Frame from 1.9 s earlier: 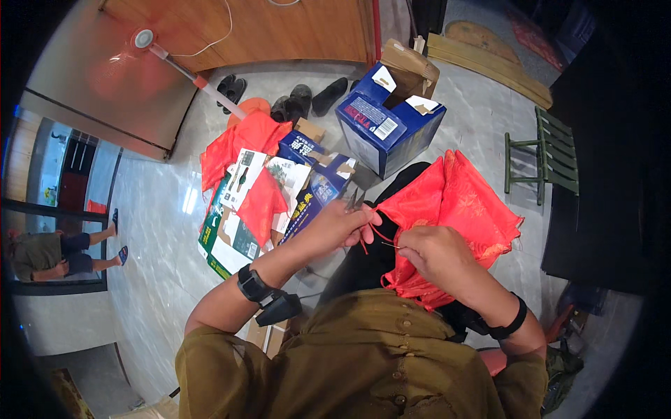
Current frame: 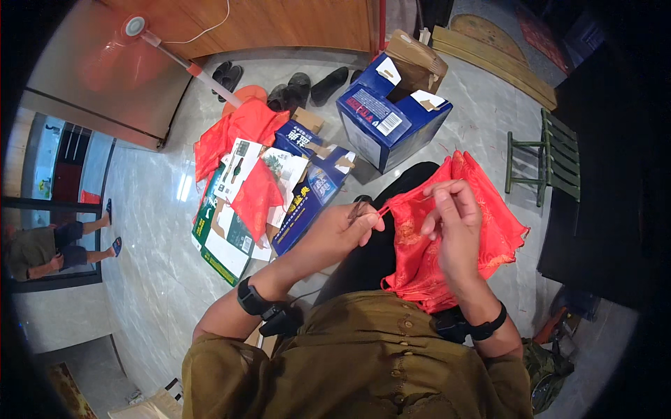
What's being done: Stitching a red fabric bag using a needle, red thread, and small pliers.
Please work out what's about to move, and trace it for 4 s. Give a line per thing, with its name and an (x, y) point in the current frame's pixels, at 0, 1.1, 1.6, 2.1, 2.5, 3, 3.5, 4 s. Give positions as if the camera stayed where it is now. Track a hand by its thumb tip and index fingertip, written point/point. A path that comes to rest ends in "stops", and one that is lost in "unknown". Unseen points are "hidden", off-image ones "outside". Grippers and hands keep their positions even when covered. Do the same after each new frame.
red fabric bags: (461, 230) (454, 240) (442, 236) (448, 233) (446, 234) (453, 242) (453, 249) (467, 243)
small metal thread snips: (355, 214) (364, 218) (357, 206) (373, 196) (393, 172) (423, 132) (452, 113) (477, 139)
sewing needle: (424, 197) (389, 215) (439, 93) (473, 61) (494, 39) (510, 77) (521, 114) (527, 148)
left hand: (378, 217)/(379, 231) (383, 223)/(389, 230) (381, 201)/(389, 199) (387, 200)/(395, 194) (392, 188)/(393, 185) (457, 155)/(456, 163) (483, 143)/(480, 147) (483, 153)/(487, 128)
right hand: (437, 190)/(429, 193) (397, 217)/(391, 204) (445, 100)/(440, 108) (480, 54)/(475, 58) (491, 44)/(488, 49) (508, 34)/(497, 36) (459, 173)/(457, 174) (526, 145)/(520, 145)

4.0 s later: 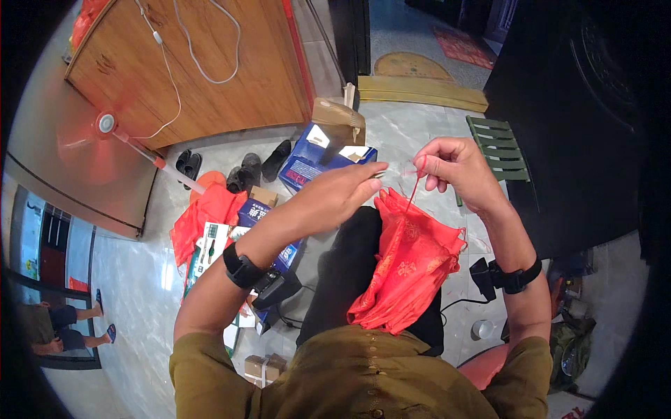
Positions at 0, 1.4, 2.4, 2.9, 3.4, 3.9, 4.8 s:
small metal thread snips: (375, 175) hidden (452, 214) (442, 212) (423, 189) (411, 198) hidden
sewing needle: (424, 163) hidden (479, 231) (482, 214) hidden hidden hidden
long red thread: hidden (489, 234) (477, 237) (474, 222) (493, 196) (445, 213) (444, 224)
left hand: (379, 185)/(385, 163) (374, 261)/(377, 240) (470, 239)/(473, 233) (463, 239)/(462, 235) (445, 208)/(442, 211) (434, 208)/(432, 208) (391, 184)/(391, 187)
right hand: (420, 162)/(417, 164) (522, 193)/(520, 196) (486, 231)/(488, 231) (489, 216)/(492, 217) (535, 189)/(537, 184) (460, 208)/(462, 202) (491, 254)/(488, 263)

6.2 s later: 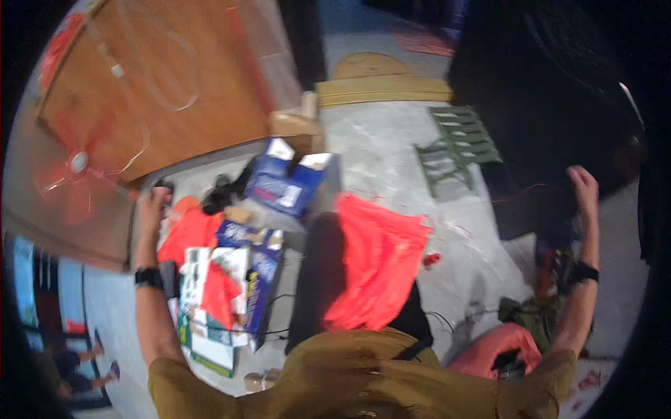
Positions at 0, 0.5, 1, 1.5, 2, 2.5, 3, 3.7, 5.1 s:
small metal thread snips: hidden (436, 143) (413, 136) (391, 139) (337, 155) hidden hidden hidden hidden
sewing needle: hidden (469, 154) (454, 156) (438, 160) (460, 182) (505, 173) (530, 190) hidden hidden
long red thread: (514, 196) (470, 163) (453, 163) (437, 157) (407, 168) (387, 149) (388, 186) (464, 213) (365, 159)
left hand: (164, 186)/(166, 190) (466, 160)/(462, 168) (450, 156)/(449, 153) (427, 144)/(430, 158) (330, 153)/(344, 165) (178, 152)/(181, 164) (110, 206)/(111, 208) (82, 229)/(81, 219) (217, 173)/(215, 173)
right hand: (571, 169)/(569, 175) (478, 157)/(483, 163) (460, 156)/(463, 166) (443, 162)/(436, 153) (461, 178)/(464, 191) (503, 175)/(507, 185) (532, 189)/(533, 196) (590, 203)/(588, 209) (467, 152)/(467, 158)

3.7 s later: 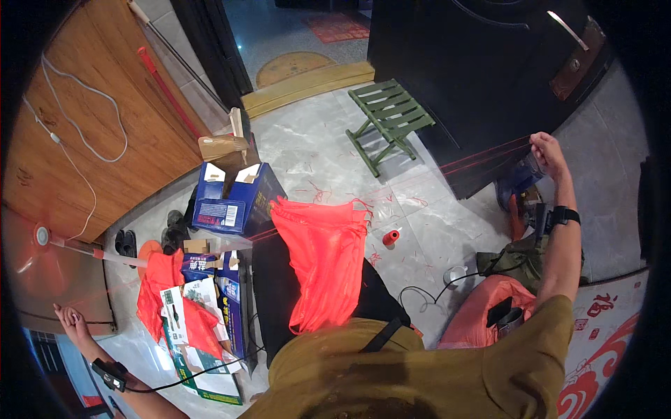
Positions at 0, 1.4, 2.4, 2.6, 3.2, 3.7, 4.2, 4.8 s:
small metal thread snips: hidden hidden hidden hidden (122, 277) (108, 313) (101, 332) (131, 282)
sewing needle: hidden hidden hidden hidden (427, 132) (376, 145) (398, 133) (343, 142)
long red thread: (377, 186) (266, 166) (489, 145) (408, 128) (302, 186) (253, 209) (257, 215) (270, 199)
left hand: (58, 309)/(55, 300) (145, 221)/(144, 221) (373, 292)/(370, 302) (227, 263)/(231, 279) (124, 271)/(131, 274) (109, 304)/(114, 306) (100, 326)/(103, 325) (121, 351)/(126, 355)
right hand: (532, 133)/(532, 140) (369, 124)/(372, 130) outside/(487, 11) (501, 62)/(503, 72) (431, 130)/(433, 139) (376, 139)/(383, 148) (401, 129)/(405, 136) (382, 124)/(386, 129)

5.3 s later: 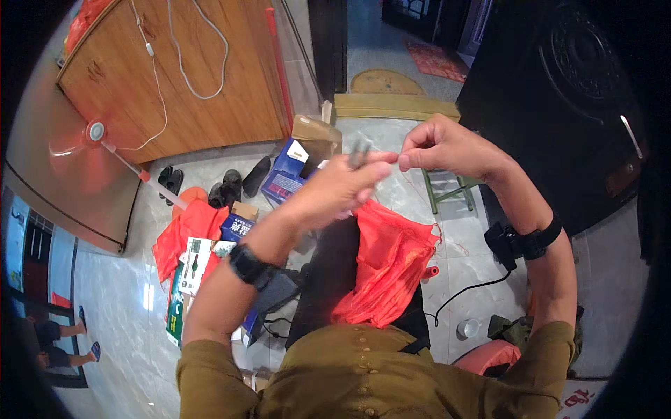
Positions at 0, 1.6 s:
small metal thread snips: (359, 156) (280, 202)
left hand: (387, 163)/(395, 163) (308, 207)/(309, 220)
right hand: (403, 165)/(407, 171) (480, 180)/(482, 188)

